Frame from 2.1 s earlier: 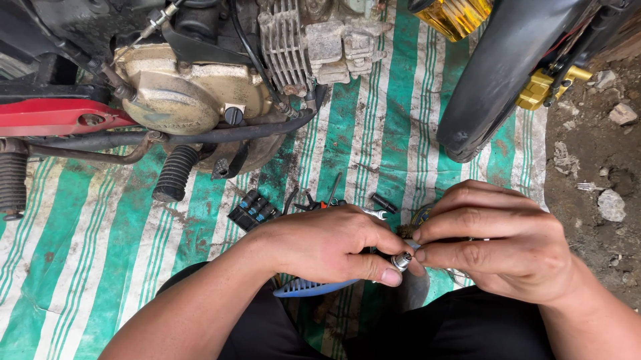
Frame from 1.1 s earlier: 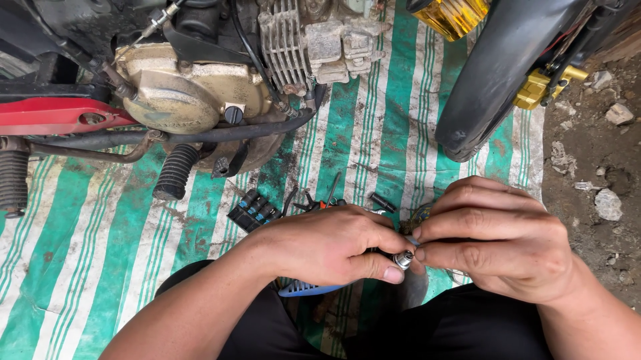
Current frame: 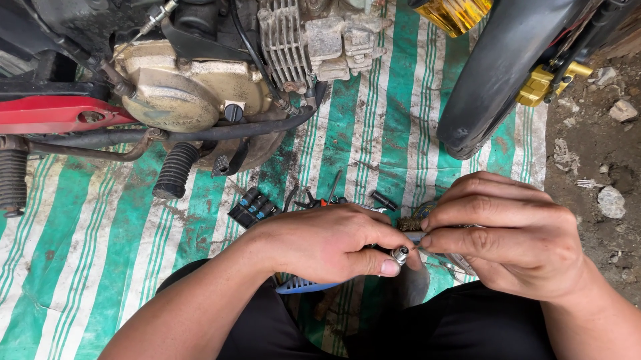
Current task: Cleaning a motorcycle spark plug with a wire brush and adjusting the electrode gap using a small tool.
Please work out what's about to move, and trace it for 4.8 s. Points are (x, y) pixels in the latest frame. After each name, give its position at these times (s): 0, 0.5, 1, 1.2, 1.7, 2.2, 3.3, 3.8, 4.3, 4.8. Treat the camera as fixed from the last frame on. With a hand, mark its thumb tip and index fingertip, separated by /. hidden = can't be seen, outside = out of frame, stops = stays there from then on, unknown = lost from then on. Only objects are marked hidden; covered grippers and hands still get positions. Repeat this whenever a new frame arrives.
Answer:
spark plug: (399, 255) (395, 201) (467, 221) (463, 224) (436, 183) (426, 177) (397, 175) (402, 187) (413, 191) (412, 192)
blue-handled wire brush: (317, 284) (447, 199) (494, 205) (490, 204) (502, 233) (502, 233) (502, 233) hidden hidden hidden
thin bent copper wire: (417, 247) (471, 195) (519, 149) (522, 154) (518, 155) (507, 156) (458, 176) (445, 185) (448, 188) (451, 190)
left hand: (387, 268)/(413, 267) (405, 216)/(400, 204) (466, 230)/(462, 219) (465, 232)/(461, 222) (447, 188)/(444, 192) (430, 185)/(432, 180) (387, 181)/(402, 168) (396, 195)/(408, 184) (404, 199)/(416, 186) (406, 200)/(417, 187)
right hand: (435, 246)/(429, 244) (526, 171)/(513, 159) (538, 154)/(530, 147) (540, 160)/(535, 152) (535, 162)/(529, 153) (527, 162)/(521, 152) (472, 190)/(475, 178) (446, 201)/(454, 195) (454, 209)/(459, 197) (458, 215)/(462, 199)

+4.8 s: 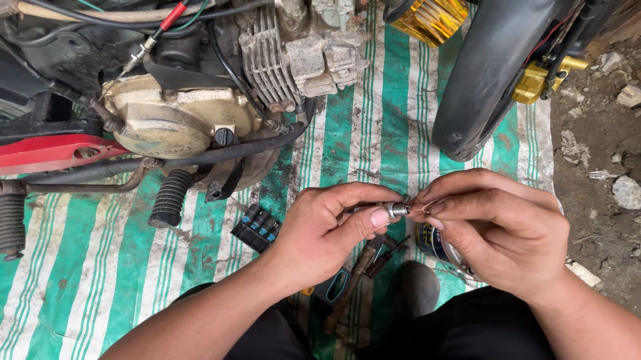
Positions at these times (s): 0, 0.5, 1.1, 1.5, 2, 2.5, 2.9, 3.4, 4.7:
spark plug: (389, 210) (390, 211) (392, 213) (377, 212) (379, 213) (386, 215) (385, 217) (386, 218) (371, 215)
thin bent copper wire: (425, 207) (423, 209) (420, 211) (412, 213) (412, 212) (408, 212) stops
left hand: (382, 219)/(394, 204) (382, 220)/(394, 205) (379, 216)/(391, 207) (380, 226)/(383, 202) (379, 220)/(383, 206) (376, 216)/(381, 208) (373, 214)/(377, 216) (374, 209)/(371, 218) (378, 225)/(371, 213)
right hand: (434, 231)/(436, 216) (430, 225)/(430, 216) (431, 225)/(426, 219) (425, 226)/(422, 219) (424, 225)/(421, 217) (420, 222)/(415, 215) stops

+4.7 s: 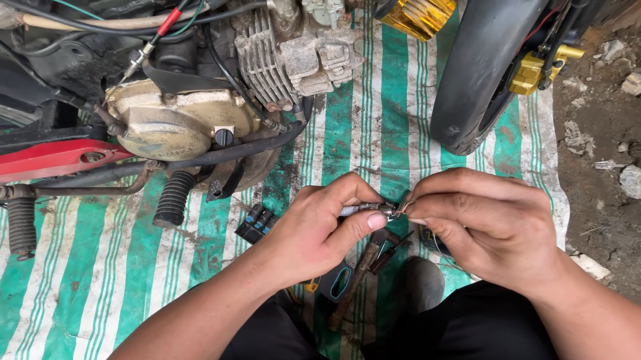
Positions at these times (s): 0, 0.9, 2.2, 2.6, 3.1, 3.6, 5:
spark plug: (371, 210) (366, 208) (365, 207) (365, 206) (365, 207) (361, 200) (445, 200)
thin bent copper wire: (404, 208) (401, 206) (405, 202) (404, 202) (400, 204) (421, 196) (520, 153)
left hand: (378, 220)/(371, 208) (378, 224)/(368, 204) (379, 228)/(364, 206) (380, 222)/(367, 202) (377, 221)/(365, 202) (376, 217)/(364, 198) (445, 203)/(450, 196)
right hand: (418, 215)/(412, 211) (415, 214)/(409, 209) (417, 215)/(416, 209) (416, 211)/(412, 208) (412, 214)/(406, 211) (433, 208)/(431, 203) (530, 167)/(526, 155)

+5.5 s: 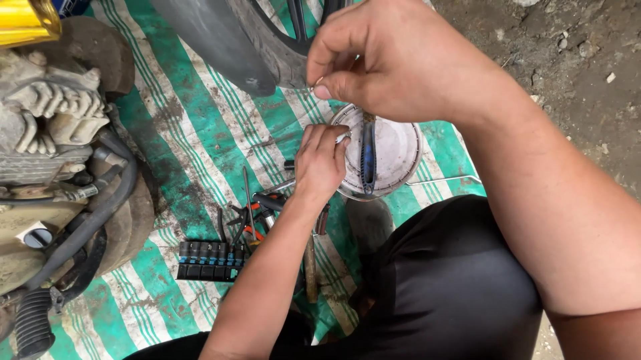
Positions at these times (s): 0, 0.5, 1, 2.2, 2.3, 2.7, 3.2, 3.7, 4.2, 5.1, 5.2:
spark plug: (342, 137) (330, 122) (203, 194) outside outside outside outside outside outside outside outside
thin bent copper wire: (317, 83) (316, 80) (298, 124) (165, 214) (166, 215) (159, 219) (158, 221) (150, 226) stops
left hand: (346, 141)/(348, 131) (334, 129)/(334, 120) (204, 207)/(199, 184) outside outside outside outside outside outside outside outside
right hand: (334, 89)/(321, 80) (334, 91)/(321, 84) (319, 124)/(309, 119) (175, 209)/(168, 208) (175, 210)/(168, 209) (169, 216)/(162, 214) (167, 218)/(160, 218) (159, 224)/(153, 222) stops

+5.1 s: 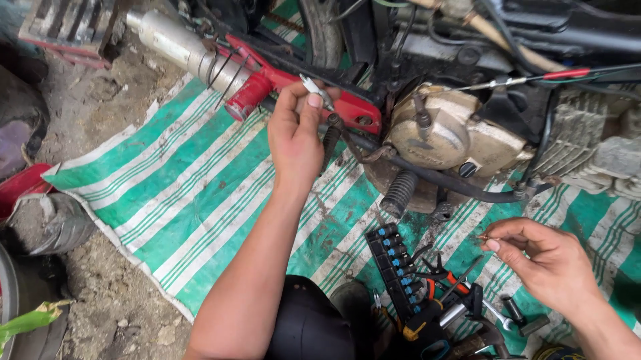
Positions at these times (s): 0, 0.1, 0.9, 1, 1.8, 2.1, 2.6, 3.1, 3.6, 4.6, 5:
spark plug: (317, 92) (344, 92) outside outside outside outside outside outside outside outside outside
thin bent copper wire: (482, 238) (491, 238) outside outside outside outside outside outside outside outside outside
left hand: (316, 96)/(322, 84) (344, 101)/(351, 92) outside outside outside outside outside outside outside outside outside
right hand: (494, 248)/(492, 240) (501, 251)/(500, 244) outside outside outside outside outside outside outside outside outside

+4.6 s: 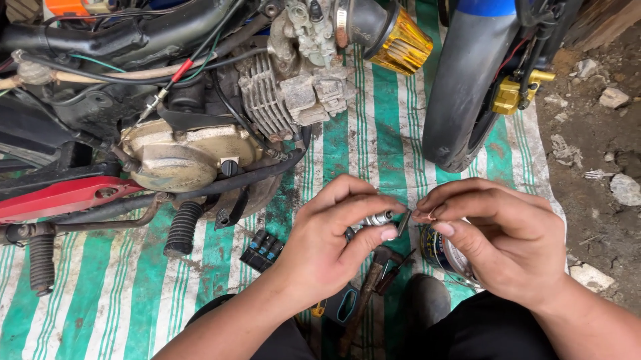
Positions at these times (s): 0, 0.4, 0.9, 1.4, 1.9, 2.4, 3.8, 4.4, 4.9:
thin bent copper wire: (428, 220) (411, 232) (408, 229) (406, 228) (403, 230) (402, 229) (395, 227) (396, 225) (401, 211)
left hand: (390, 232)/(395, 209) (387, 234)/(389, 216) (389, 236)/(390, 217) (379, 230)/(385, 215) (380, 231)/(387, 216) (377, 229)/(387, 216) (374, 230)/(379, 215) (364, 227)/(374, 214) (382, 229)/(378, 204)
right hand: (439, 231)/(440, 221) (430, 249)/(429, 237) (424, 245)/(424, 236) (419, 243)/(418, 235) (413, 240)/(412, 231) (413, 242)/(412, 234) (408, 237)/(404, 229) (406, 236)/(402, 227) (409, 221)/(407, 216)

